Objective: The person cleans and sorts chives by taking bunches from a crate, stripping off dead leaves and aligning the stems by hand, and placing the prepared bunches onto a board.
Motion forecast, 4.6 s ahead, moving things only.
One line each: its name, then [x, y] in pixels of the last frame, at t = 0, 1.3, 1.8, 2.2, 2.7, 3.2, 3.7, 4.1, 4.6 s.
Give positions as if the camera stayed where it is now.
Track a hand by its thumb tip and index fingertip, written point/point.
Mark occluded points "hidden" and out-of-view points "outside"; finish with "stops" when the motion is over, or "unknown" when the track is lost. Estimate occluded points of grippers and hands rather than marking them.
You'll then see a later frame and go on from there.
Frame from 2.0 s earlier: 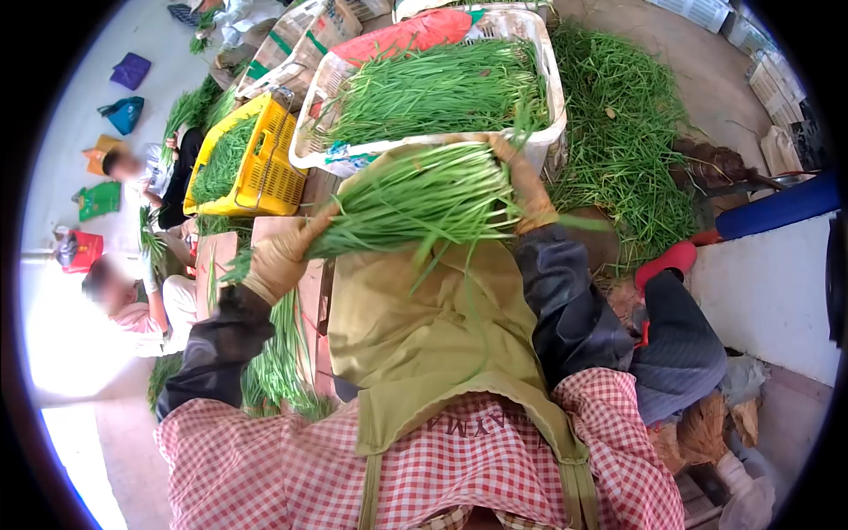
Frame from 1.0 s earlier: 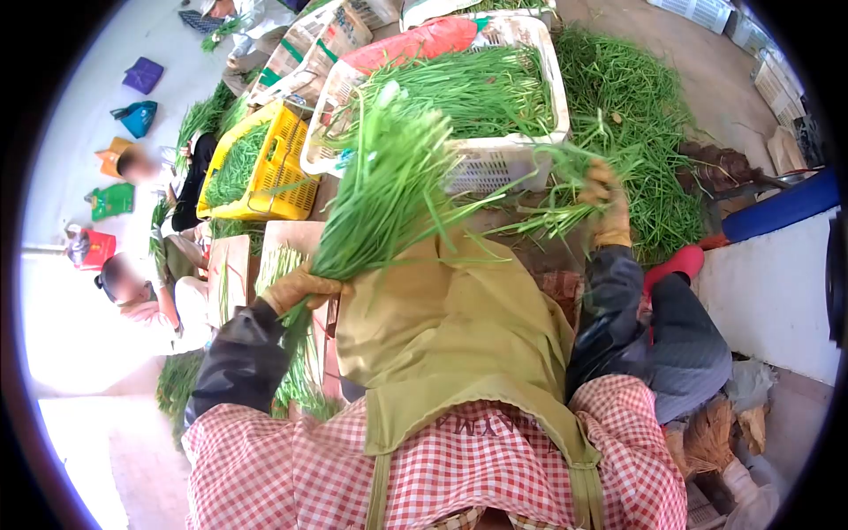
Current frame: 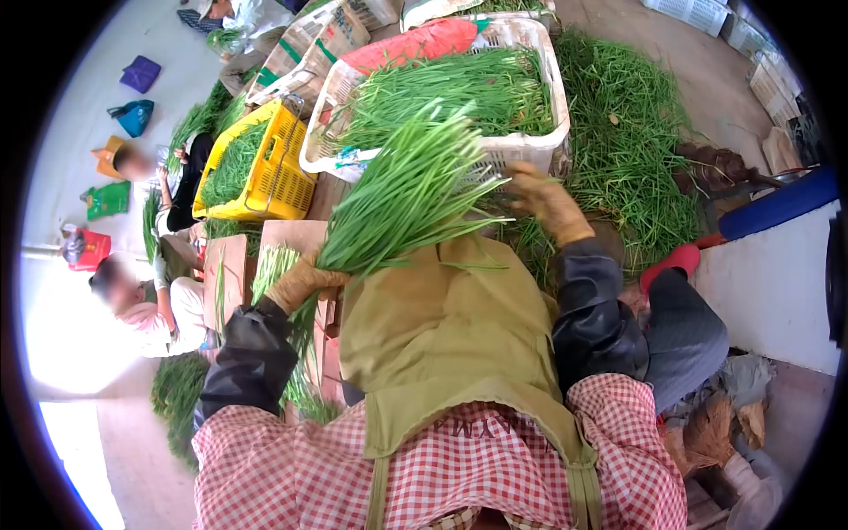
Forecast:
bunch of green chives: [398, 196] [408, 218] [416, 226] [417, 184] [404, 231] [404, 229] [400, 225] [396, 229] [403, 226]
left hand: [346, 281]/[349, 261] [345, 276]/[350, 249] [340, 266]/[356, 227] [344, 206]/[377, 154] [328, 291]/[353, 254] [337, 291]/[361, 255] [343, 301]/[353, 250] [343, 300]/[339, 248] [342, 296]/[342, 244]
right hand: [535, 162]/[528, 164] [523, 167]/[511, 165] [487, 201]/[487, 183] [508, 179]/[502, 167] [567, 220]/[574, 220] [466, 225]/[483, 218] [546, 199]/[563, 177] [405, 219]/[408, 216] [484, 170]/[498, 167]

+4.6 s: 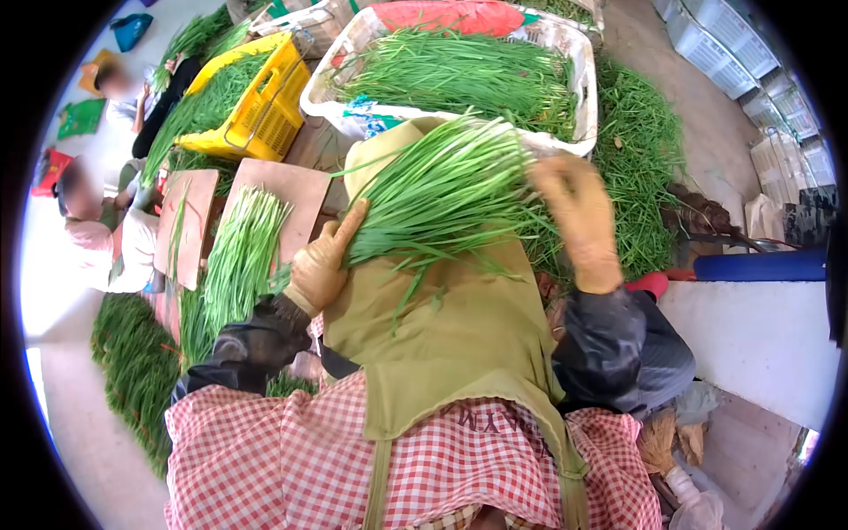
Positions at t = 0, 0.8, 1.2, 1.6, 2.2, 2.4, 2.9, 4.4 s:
bunch of green chives: [431, 196] [424, 172] [424, 164] [423, 172] [421, 167] [427, 171] [523, 167] [419, 196]
left hand: [341, 259]/[360, 201] [347, 241]/[359, 180] [345, 239]/[355, 179] [344, 243]/[355, 180] [355, 231]/[358, 182] [355, 232]/[358, 181] [446, 95]/[511, 89] [336, 244]/[348, 234]
right hand: [552, 168]/[556, 168] [521, 188]/[523, 184] [594, 178]/[602, 176] [542, 136]/[545, 140] [529, 141]/[510, 134] [578, 152]/[562, 142] [581, 220]/[573, 211] [530, 122]/[511, 125]

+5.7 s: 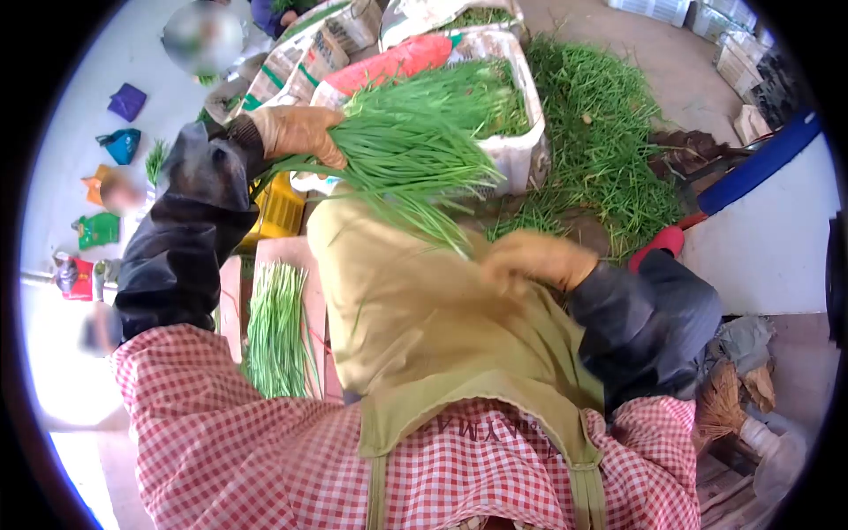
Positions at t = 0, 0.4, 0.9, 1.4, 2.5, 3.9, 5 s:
bunch of green chives: [404, 152] [453, 195] [443, 281] [468, 271] [434, 239] [437, 246] [446, 250]
left hand: [341, 171]/[353, 156] [328, 242]/[369, 196] [337, 296]/[349, 247] [409, 234]/[455, 254] [405, 254]/[453, 265] [415, 246]/[441, 247] [399, 241]/[423, 254]
right hand: [496, 264]/[492, 275] [429, 214]/[407, 204] [498, 160]/[434, 162] [499, 151]/[468, 183] [598, 141]/[601, 140] [477, 217]/[500, 212] [500, 164]/[510, 169]

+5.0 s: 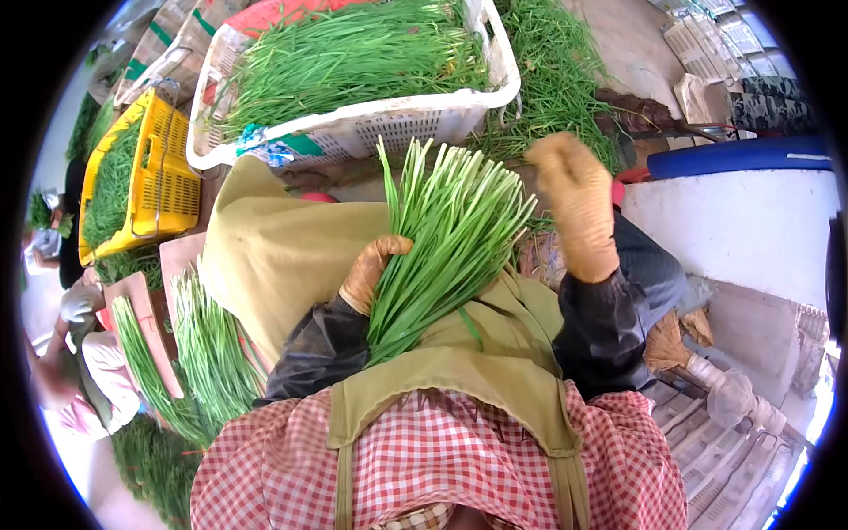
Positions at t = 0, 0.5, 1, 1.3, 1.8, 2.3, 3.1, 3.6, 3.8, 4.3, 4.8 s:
bunch of green chives: [440, 245] [443, 253] [450, 253] [452, 252] [443, 246] [463, 258] [505, 188] [310, 257] [282, 248] [250, 246] [359, 205]
left hand: [379, 241]/[405, 249] [394, 242]/[416, 238] [404, 234]/[430, 236] [396, 229]/[437, 233] [374, 220]/[439, 223] [438, 242]/[464, 255] [426, 275]/[404, 204] [409, 263]/[377, 135] [192, 211]/[201, 167] [125, 271]/[124, 244] [232, 175]/[238, 126]
right hand: [529, 151]/[531, 154] [610, 182]/[581, 182] [560, 209]/[526, 197] [563, 213]/[540, 203] [612, 197]/[609, 194] [558, 190]/[496, 138] [637, 94]/[633, 77] [169, 290]/[145, 140] [331, 282]/[330, 149] [481, 143]/[480, 140] [439, 329]/[418, 324]

